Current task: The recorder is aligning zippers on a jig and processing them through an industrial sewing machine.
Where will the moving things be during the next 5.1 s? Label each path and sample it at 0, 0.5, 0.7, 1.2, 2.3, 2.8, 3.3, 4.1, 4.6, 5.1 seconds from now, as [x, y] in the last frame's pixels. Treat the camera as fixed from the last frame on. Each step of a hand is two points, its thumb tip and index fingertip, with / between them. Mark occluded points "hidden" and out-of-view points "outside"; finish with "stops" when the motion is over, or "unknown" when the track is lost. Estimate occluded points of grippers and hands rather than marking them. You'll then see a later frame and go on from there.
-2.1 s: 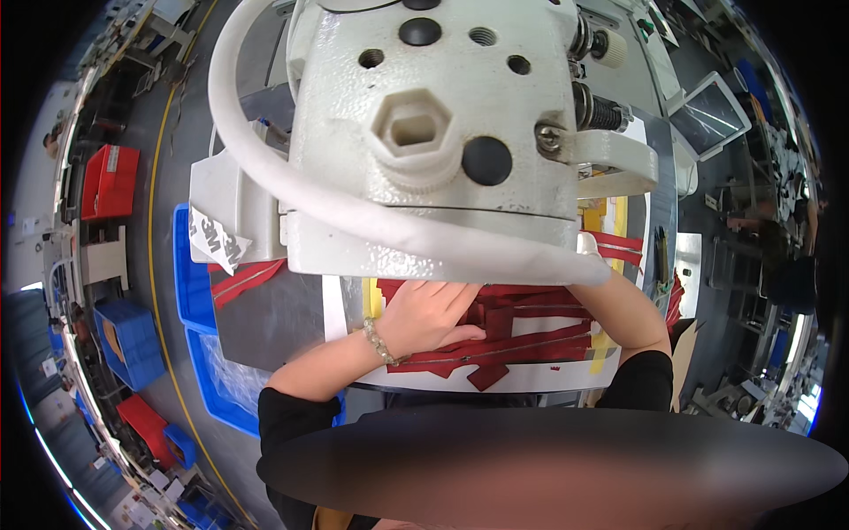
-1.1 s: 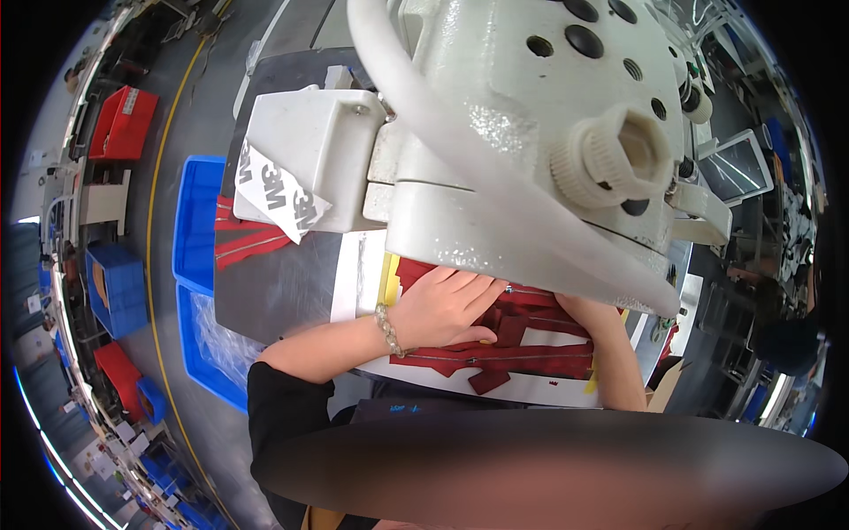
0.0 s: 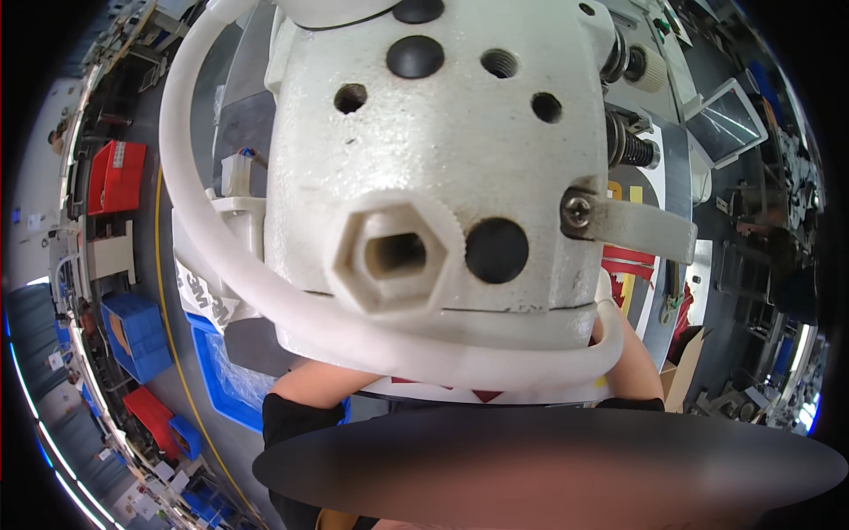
red zipper with leather end tab: [621, 261] [624, 259] [628, 261] [632, 263] hidden [628, 268] [567, 245] [567, 242] stops
left hand: [484, 346]/[489, 291] [483, 345]/[483, 293] [487, 344]/[488, 292] [491, 348]/[491, 296] [441, 272]/[458, 256] [452, 271]/[466, 252] [447, 272]/[458, 248] [445, 267]/[452, 241] [443, 261]/[456, 232] [446, 256]/[459, 229]
right hand: [535, 283]/[513, 253] [535, 276]/[513, 254] [539, 276]/[517, 254] [521, 284]/[504, 262] [515, 283]/[495, 268] [513, 282]/[492, 263] [498, 272]/[484, 251] [490, 267]/[482, 247] stops

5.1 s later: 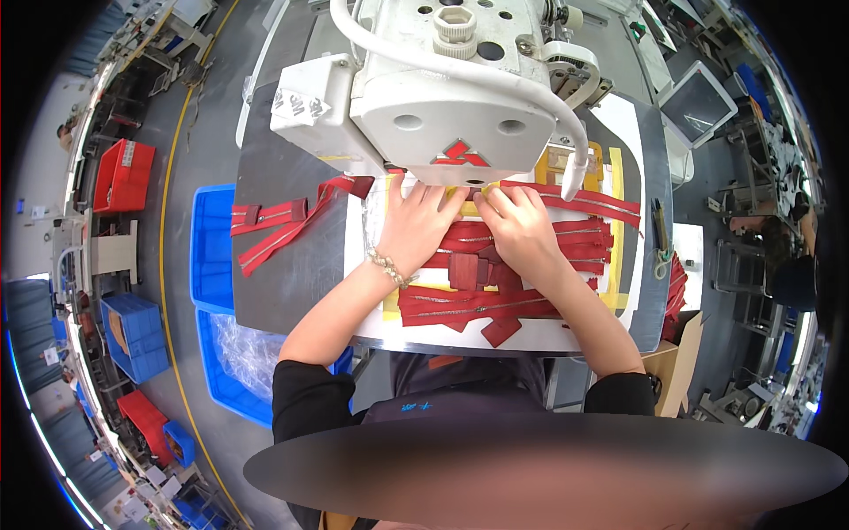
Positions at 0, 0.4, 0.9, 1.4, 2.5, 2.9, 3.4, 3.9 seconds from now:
left hand: [452, 215]/[464, 189] [452, 216]/[461, 192] [452, 215]/[462, 189] [445, 210]/[458, 186] [443, 199]/[432, 174] [449, 214]/[432, 154] [451, 218]/[438, 171] [450, 219]/[433, 179]
right hand: [494, 217]/[485, 197] [493, 217]/[484, 197] [493, 216]/[484, 198] [500, 223]/[491, 208] [508, 213]/[492, 194] [500, 221]/[492, 206] [499, 223]/[493, 208] [504, 158]/[516, 122]

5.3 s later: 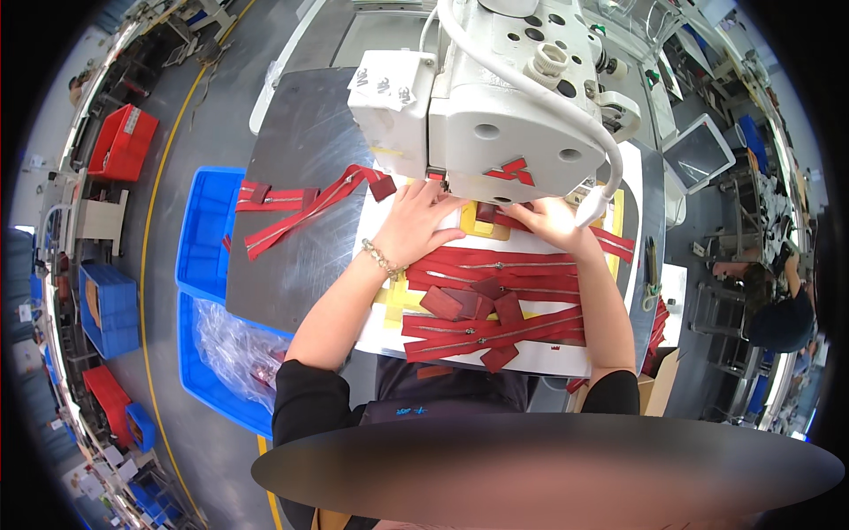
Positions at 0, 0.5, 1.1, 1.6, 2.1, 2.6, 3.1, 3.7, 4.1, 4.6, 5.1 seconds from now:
red zipper with leather end tab: [560, 228] [567, 256] [542, 249] [472, 287] [467, 290] [468, 298] [469, 294] [472, 284] [487, 273] [343, 279] [335, 270]
left hand: [460, 235]/[465, 202] [461, 239]/[465, 202] [479, 233]/[490, 205] [454, 214]/[456, 233] [463, 223]/[453, 232] [463, 232]/[451, 240] [462, 229]/[457, 235] [463, 216]/[456, 227] [437, 200]/[434, 193] [379, 205]/[402, 186] [323, 288]/[317, 237]
right hand: [502, 205]/[501, 196] [504, 243]/[513, 247] [511, 245]/[506, 240] [485, 337]/[452, 301] [492, 262]/[491, 244] [483, 261]/[482, 267] [489, 259]/[490, 261] [480, 299]/[471, 293] [493, 260]/[468, 233] [377, 312]/[356, 286] [453, 336]/[443, 321]

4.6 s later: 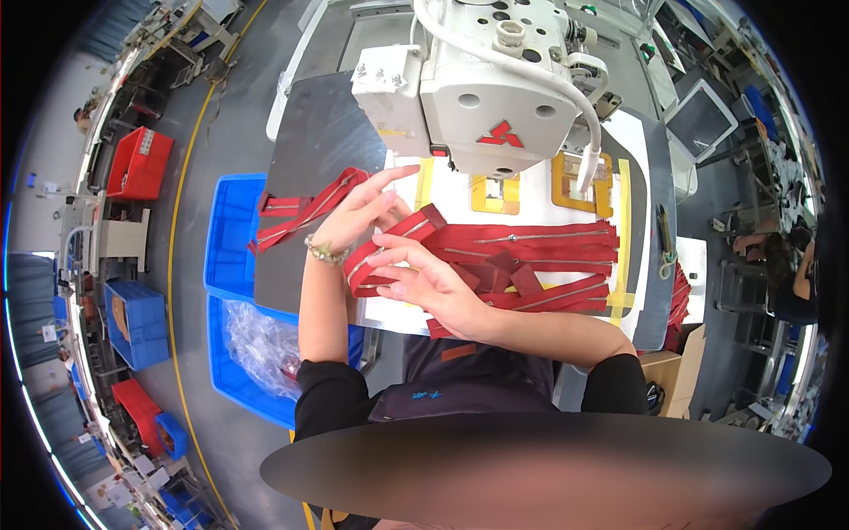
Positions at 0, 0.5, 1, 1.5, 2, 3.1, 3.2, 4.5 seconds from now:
dark red leather tab: [518, 331] [518, 331] [517, 332] [519, 328] [523, 321] [516, 323] [517, 322] [503, 266]
left hand: [394, 189]/[415, 172] [348, 274]/[340, 227] [418, 291]/[420, 265] [479, 324]/[488, 308] [455, 286]/[449, 266] [507, 343]/[505, 331] [508, 340]/[507, 328] [497, 273]/[486, 275]
right hand: [398, 285]/[377, 262] [473, 309]/[462, 294] [518, 352]/[520, 337] [518, 346]/[517, 336] [520, 331]/[522, 320] [518, 316]/[519, 321] [518, 316]/[518, 318] unknown

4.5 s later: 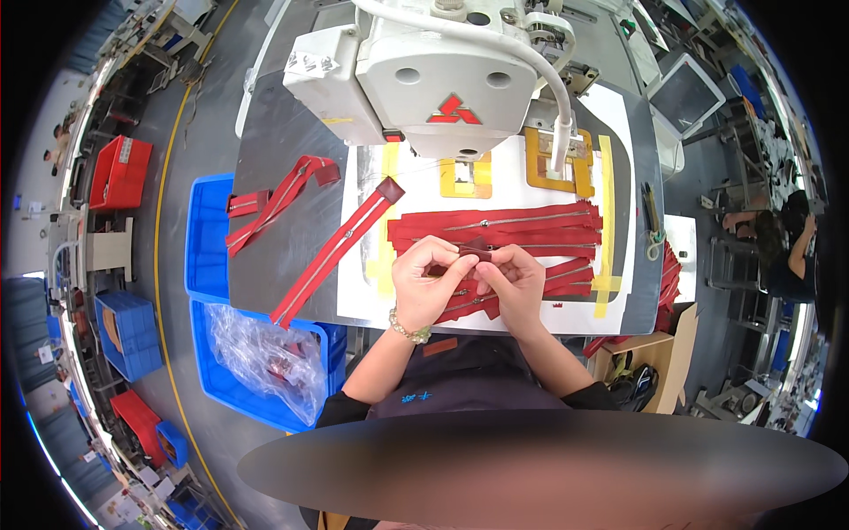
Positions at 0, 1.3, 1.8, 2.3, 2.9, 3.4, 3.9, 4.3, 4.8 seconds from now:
dark red leather tab: [475, 254] [480, 251] [480, 253] [471, 258] [464, 172] stops
left hand: [470, 261]/[458, 265] [475, 257]/[455, 270] [472, 260]/[467, 265] [466, 261]/[448, 260] [439, 190]/[445, 178] [444, 194]/[459, 175] [439, 200]/[456, 181] [438, 209]/[455, 185] [434, 209]/[451, 190]

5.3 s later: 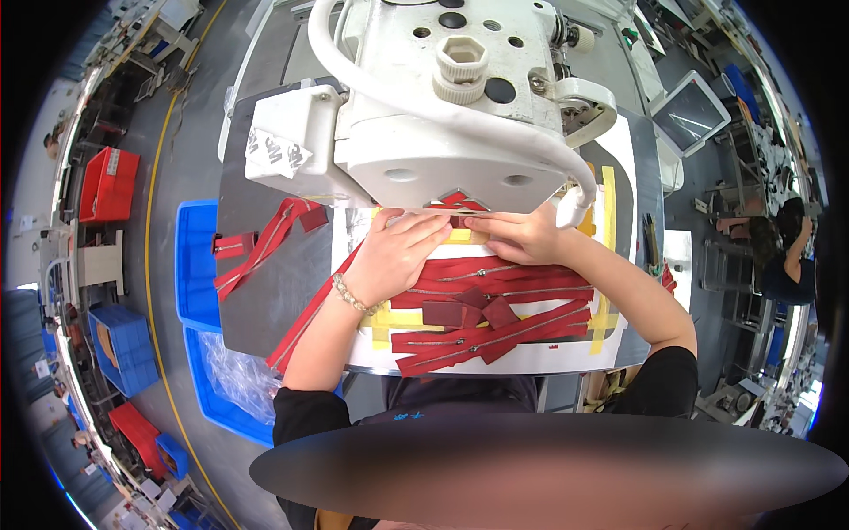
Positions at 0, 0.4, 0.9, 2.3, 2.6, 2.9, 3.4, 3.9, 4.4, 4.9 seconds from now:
red zipper: [492, 270] [492, 270] [494, 269] [538, 217] [539, 217] [541, 218] [547, 220] [544, 221] [608, 221] [597, 218]
left hand: [423, 247]/[443, 230] [433, 261]/[443, 252] [447, 279]/[449, 267] [466, 278]/[475, 248] [475, 280]/[484, 234] [475, 280]/[484, 234] [469, 279]/[473, 239] [468, 292]/[474, 263] [468, 311]/[474, 272] [467, 307]/[476, 269]
right hand: [495, 244]/[474, 223] [505, 227]/[494, 216] [516, 261]/[512, 254] [557, 204]/[569, 220] [568, 200]/[573, 207] [601, 193]/[609, 191] [506, 184]/[502, 161] [521, 234]/[508, 218] [532, 243]/[511, 225] [531, 254]/[513, 227]

